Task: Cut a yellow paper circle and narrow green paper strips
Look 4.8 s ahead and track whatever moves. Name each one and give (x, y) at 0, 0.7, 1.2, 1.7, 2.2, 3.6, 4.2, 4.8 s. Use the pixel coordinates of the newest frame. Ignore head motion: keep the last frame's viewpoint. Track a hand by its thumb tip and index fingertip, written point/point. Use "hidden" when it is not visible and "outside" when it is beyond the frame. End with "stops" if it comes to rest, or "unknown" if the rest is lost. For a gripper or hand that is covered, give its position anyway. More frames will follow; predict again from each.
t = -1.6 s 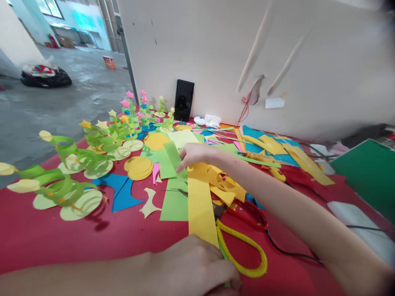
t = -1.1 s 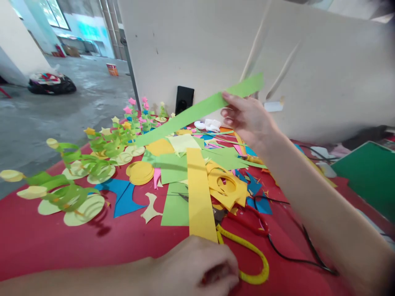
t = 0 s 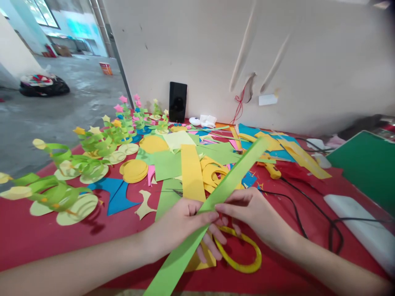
long green paper strip: (207, 212) (211, 215) (212, 217) (212, 225) (211, 225) (205, 240) (203, 240) (200, 243)
left hand: (221, 211)/(225, 229) (219, 216)/(225, 234) (220, 220)/(225, 255) (223, 223)/(217, 265) (219, 225)/(212, 253) (231, 231)/(236, 247) (221, 217)/(216, 262) (219, 217)/(218, 266)
right hand: (215, 210)/(218, 218) (261, 168)/(254, 171) (221, 217)/(218, 217) (223, 230)/(218, 230) (223, 219)/(219, 217) (233, 212)/(230, 211) (228, 216)/(226, 216) (237, 200)/(234, 192)

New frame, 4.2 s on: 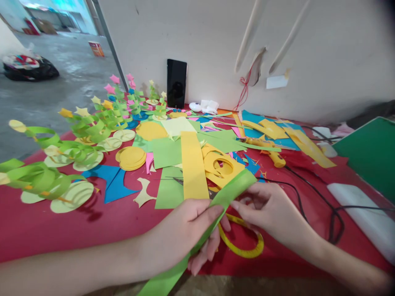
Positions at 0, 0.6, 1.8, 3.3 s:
long green paper strip: (205, 229) (201, 231) (211, 218) (202, 232)
left hand: (224, 205)/(219, 251) (222, 205)/(221, 255) (226, 210)/(221, 257) (218, 220)/(225, 255)
right hand: (231, 204)/(229, 204) (242, 188)/(238, 180) (226, 214)/(221, 209) (258, 183)/(248, 180)

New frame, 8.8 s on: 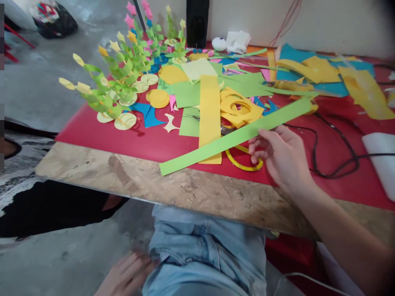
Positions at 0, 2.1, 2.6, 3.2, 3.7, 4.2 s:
long green paper strip: (241, 136) (237, 138) (238, 139) (240, 137) (244, 138) (224, 135)
white photo ID card: hidden hidden hidden (83, 128) (70, 124) hidden
right hand: (260, 131)/(263, 134) (259, 130)/(260, 136) (258, 130)/(259, 137) (256, 131)/(258, 135) (255, 134)/(258, 139) (242, 132)/(243, 139)

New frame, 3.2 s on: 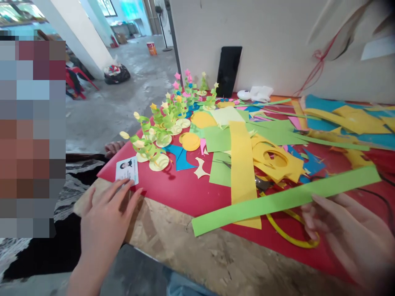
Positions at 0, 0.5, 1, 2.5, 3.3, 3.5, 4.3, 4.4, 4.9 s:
long green paper strip: (287, 200) (290, 199) (273, 203) (332, 154) (237, 195) (237, 190) (245, 197) (240, 199) (241, 198)
white photo ID card: (127, 171) (118, 168) hidden hidden hidden hidden hidden hidden hidden
left hand: (139, 194)/(134, 185) (128, 189)/(123, 182) (266, 199)/(268, 186) (268, 199)/(277, 187) (265, 162)/(274, 189) (263, 161)/(269, 188) (264, 169)/(279, 196) (262, 168)/(277, 194) (260, 166)/(280, 195)
right hand: (311, 199)/(313, 202) (307, 199)/(310, 204) (296, 202)/(296, 209) outside (286, 163)/(281, 159) (285, 160)/(284, 159) (287, 163)/(284, 160) (289, 163)/(284, 157) (295, 163)/(293, 158)

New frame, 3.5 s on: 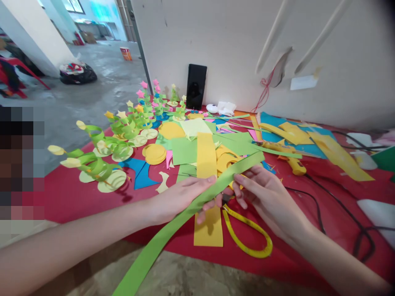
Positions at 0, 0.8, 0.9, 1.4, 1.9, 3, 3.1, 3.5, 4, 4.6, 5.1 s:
long green paper strip: (193, 210) (200, 218) (195, 220) (195, 220) (212, 219) (240, 191) (246, 195) (212, 204) (216, 242) (263, 184) (243, 204)
left hand: (217, 176)/(224, 204) (218, 185)/(231, 212) (217, 184)/(229, 210) (215, 182)/(232, 211) (230, 206)/(223, 212) unknown
right hand: (236, 174)/(236, 173) (238, 177)/(236, 174) (239, 177)/(236, 171) (242, 178)/(242, 173) (220, 205)/(219, 189) (318, 166)/(312, 167) (314, 173)/(307, 176) (301, 209)/(293, 205) (306, 210)/(311, 210) (350, 149)/(351, 149) (237, 208)/(229, 204)

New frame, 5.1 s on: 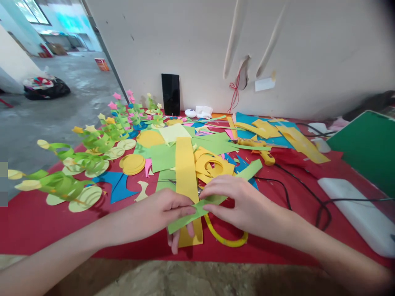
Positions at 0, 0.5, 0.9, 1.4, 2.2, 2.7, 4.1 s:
long green paper strip: (213, 200) (248, 202) (261, 218) (255, 209) (221, 190) (217, 188) (198, 217)
left hand: (201, 211)/(197, 235) (194, 196)/(201, 189) (185, 193)/(187, 197) (187, 182)/(188, 175) (189, 201)/(193, 205) (181, 200)/(182, 180) (203, 212)/(200, 231)
right hand: (207, 204)/(201, 202) (216, 195)/(210, 200) (215, 199)/(210, 204) (223, 195)/(219, 197) (234, 186)/(229, 189) (257, 189)/(253, 190) (223, 209)/(217, 213)

